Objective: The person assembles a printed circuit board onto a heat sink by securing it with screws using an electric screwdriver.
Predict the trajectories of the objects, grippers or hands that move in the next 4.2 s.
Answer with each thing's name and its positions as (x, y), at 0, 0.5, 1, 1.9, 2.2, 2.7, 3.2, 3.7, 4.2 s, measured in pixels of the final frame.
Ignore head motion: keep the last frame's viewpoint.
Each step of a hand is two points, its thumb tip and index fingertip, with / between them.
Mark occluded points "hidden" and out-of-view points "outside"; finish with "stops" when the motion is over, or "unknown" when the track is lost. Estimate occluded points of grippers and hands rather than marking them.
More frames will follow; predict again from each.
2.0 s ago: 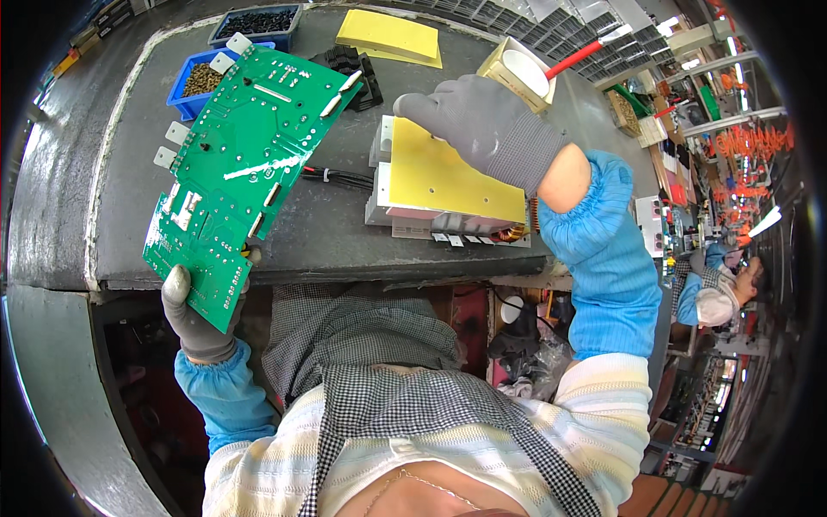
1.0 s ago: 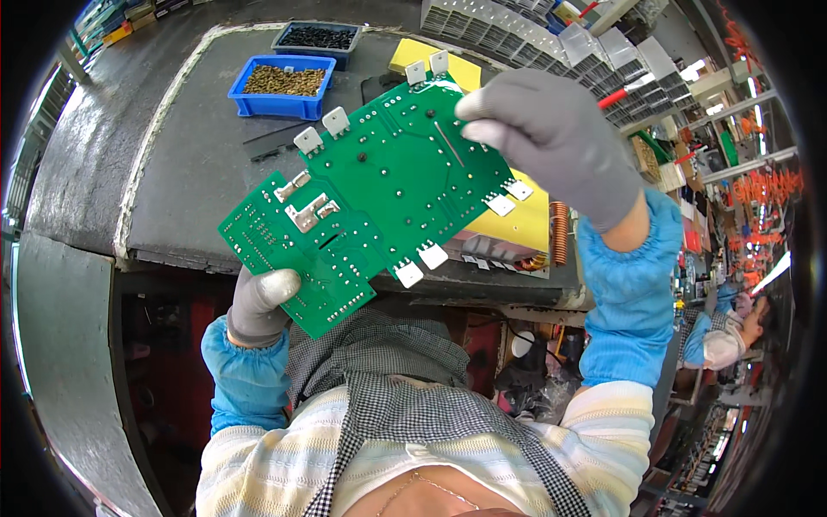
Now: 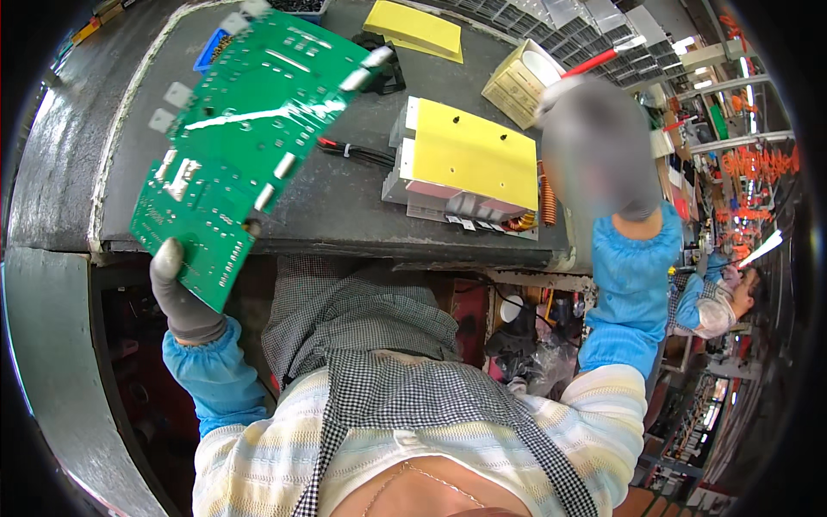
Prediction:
green printed circuit board: (243, 149) (258, 148) (266, 153) (368, 200) (370, 206) (366, 211) (391, 251) (402, 250) (308, 166)
small black plastic spacer: (251, 109) (220, 109) (230, 112) hidden hidden (387, 143) hidden hidden hidden
left hand: (165, 242)/(203, 188) (172, 246)/(205, 186) (184, 252)/(215, 186) (303, 286)/(328, 189) (305, 272)/(333, 190) (294, 285)/(334, 194) (334, 328)/(359, 227) (325, 312)/(370, 227) (198, 271)/(238, 194)
right hand: (564, 106)/(551, 103) (468, 168)/(453, 161) (465, 170)/(446, 148) (405, 149)/(406, 127) (415, 155)/(417, 137) (432, 165)/(426, 134) (441, 186)/(440, 170) (528, 149)/(518, 135) (640, 169)/(631, 153)

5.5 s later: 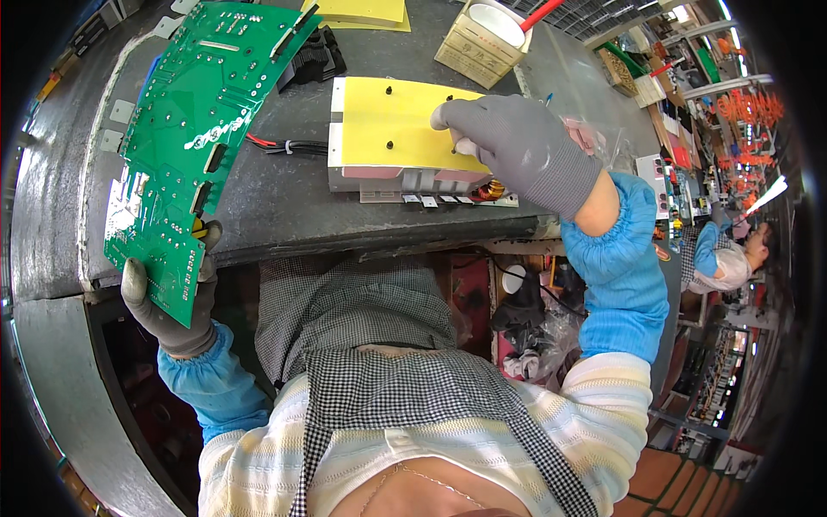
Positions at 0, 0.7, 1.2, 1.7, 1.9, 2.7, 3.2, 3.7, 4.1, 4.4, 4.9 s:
green printed circuit board: (191, 145) (197, 134) (595, 202) (597, 277) (595, 282) (606, 330) (686, 258) (451, 128) (470, 127) (581, 103) (432, 121)
left hand: (127, 270)/(160, 204) (125, 269)/(171, 194) (443, 296)/(495, 192) (538, 354)/(560, 272) (534, 349)/(553, 272) (530, 367)/(571, 292) (435, 330)/(480, 287) (340, 230)/(310, 26) (320, 230)/(318, 41) (313, 226)/(311, 41) (379, 220)/(376, 52)
right hand: (464, 141)/(447, 123) (547, 126)/(539, 84) unknown

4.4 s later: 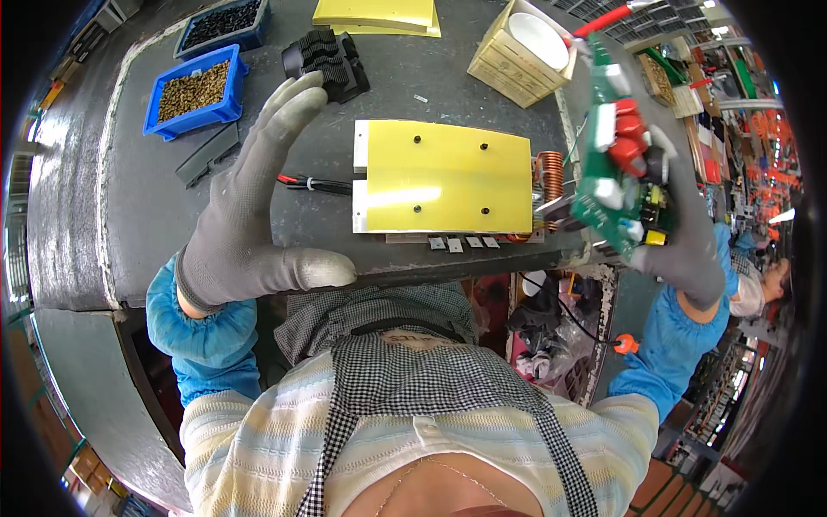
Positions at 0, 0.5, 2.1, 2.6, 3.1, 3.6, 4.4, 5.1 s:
green printed circuit board: (620, 162) (460, 183) (465, 180) (464, 182) (462, 179) (457, 183) (457, 179) (474, 193)
left hand: (340, 307)/(319, 99) (402, 289)/(397, 96) (413, 268)/(403, 107) (411, 266)/(408, 107) (416, 257)/(412, 106) (411, 257)/(407, 109) (401, 243)/(405, 100) (390, 223)/(380, 116)
right hand: (632, 252)/(641, 128) (543, 222)/(505, 119) (533, 216)/(496, 120) (533, 230)/(500, 127) (537, 228)/(500, 124) (528, 235)/(498, 125) (484, 236)/(499, 121) (459, 238)/(463, 114)

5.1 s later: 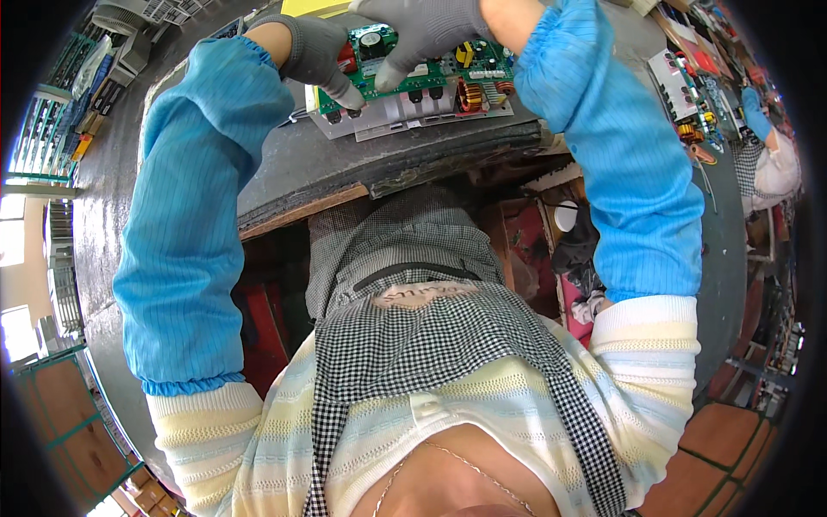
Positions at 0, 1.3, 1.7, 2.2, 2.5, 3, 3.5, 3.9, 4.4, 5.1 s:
green printed circuit board: (407, 67) (381, 66) stops
red and black cable with white connector: (296, 116) (296, 116) (296, 116) (282, 109) (276, 101) (309, 57) (326, 77) (325, 73) (323, 66) (322, 74)
left hand: (352, 115)/(333, 54) (263, 126)/(239, 119) (271, 120)/(248, 120) (251, 98)/(251, 85) (234, 91)/(252, 81) (316, 68)/(307, 80) (319, 67)/(310, 79) (316, 71)/(310, 76) (317, 80)/(313, 58) (318, 98)/(315, 83)
right hand: (390, 88)/(375, 19) (393, 98)/(341, 26) (401, 104)/(340, 34) (395, 106)/(345, 37) (392, 108)/(347, 38) (386, 106)/(337, 37) (382, 109)/(340, 41) (368, 113)/(338, 46) (372, 110)/(335, 36) (370, 116)/(337, 47)

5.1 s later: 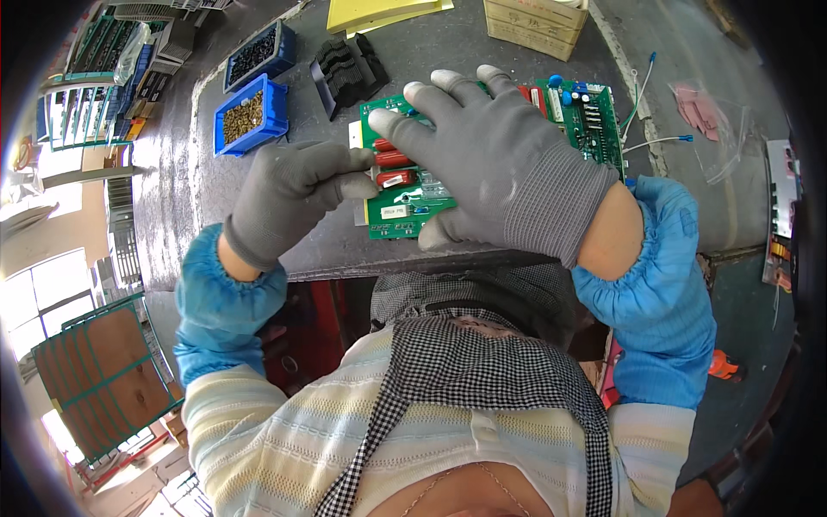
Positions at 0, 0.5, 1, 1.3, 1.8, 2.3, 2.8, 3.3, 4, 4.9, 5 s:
red and black cable with white connector: (372, 172) (339, 173) (374, 152) (372, 149) (380, 140) (367, 158) (360, 163) stops
left hand: (371, 194)/(368, 165) (345, 186)/(341, 139) (374, 174)/(372, 147) (375, 157)/(374, 137) (384, 157)/(383, 144) (376, 175)/(376, 149) (280, 105)/(274, 90) (273, 96)/(273, 89) (216, 88)/(225, 73) (226, 95)/(236, 78) (231, 89)/(241, 72)
right hand: (435, 221)/(395, 110) (453, 220)/(392, 102) (455, 217)/(401, 103) (454, 213)/(408, 96) (454, 212)/(402, 98) (462, 220)/(421, 99) (468, 220)/(412, 103) (466, 215)/(410, 100) unknown

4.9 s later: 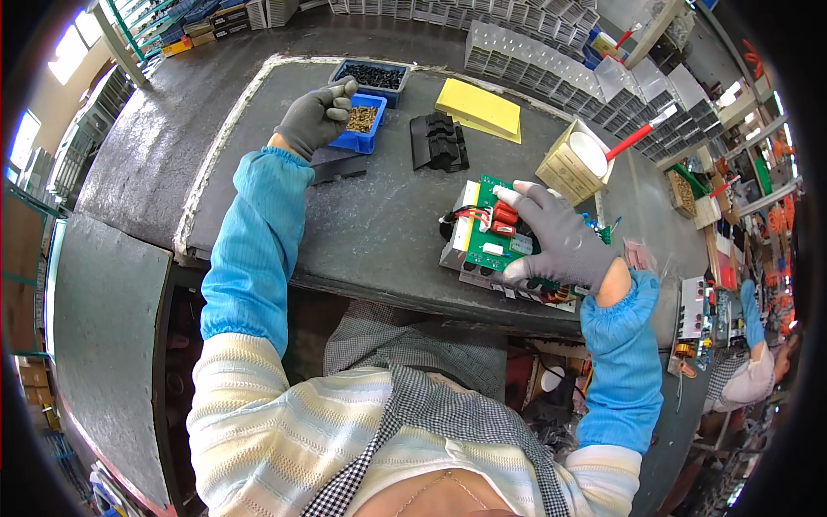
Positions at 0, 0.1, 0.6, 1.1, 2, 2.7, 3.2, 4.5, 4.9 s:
orange electric screwdriver: hidden hidden (672, 435) (637, 427) (717, 449) (682, 408) (671, 392) (634, 370) (618, 348)
small brass screw: hidden hidden hidden hidden hidden hidden (474, 319) (504, 332) (484, 317)
left hand: (342, 86)/(355, 81) (348, 85)/(361, 80) (322, 95)/(341, 90) (331, 164)/(347, 162) (420, 302)/(429, 298) (471, 323)/(480, 324) (470, 320)/(476, 321) (480, 334)/(492, 328) (448, 323)/(460, 298)
right hand: (510, 275)/(507, 192) (512, 277)/(511, 193) (570, 269)/(603, 211) (636, 440)/(649, 424) (711, 408)/(717, 404) (628, 376)/(640, 347) (620, 356)/(623, 336) (648, 382)/(620, 360) (665, 376)/(651, 327)

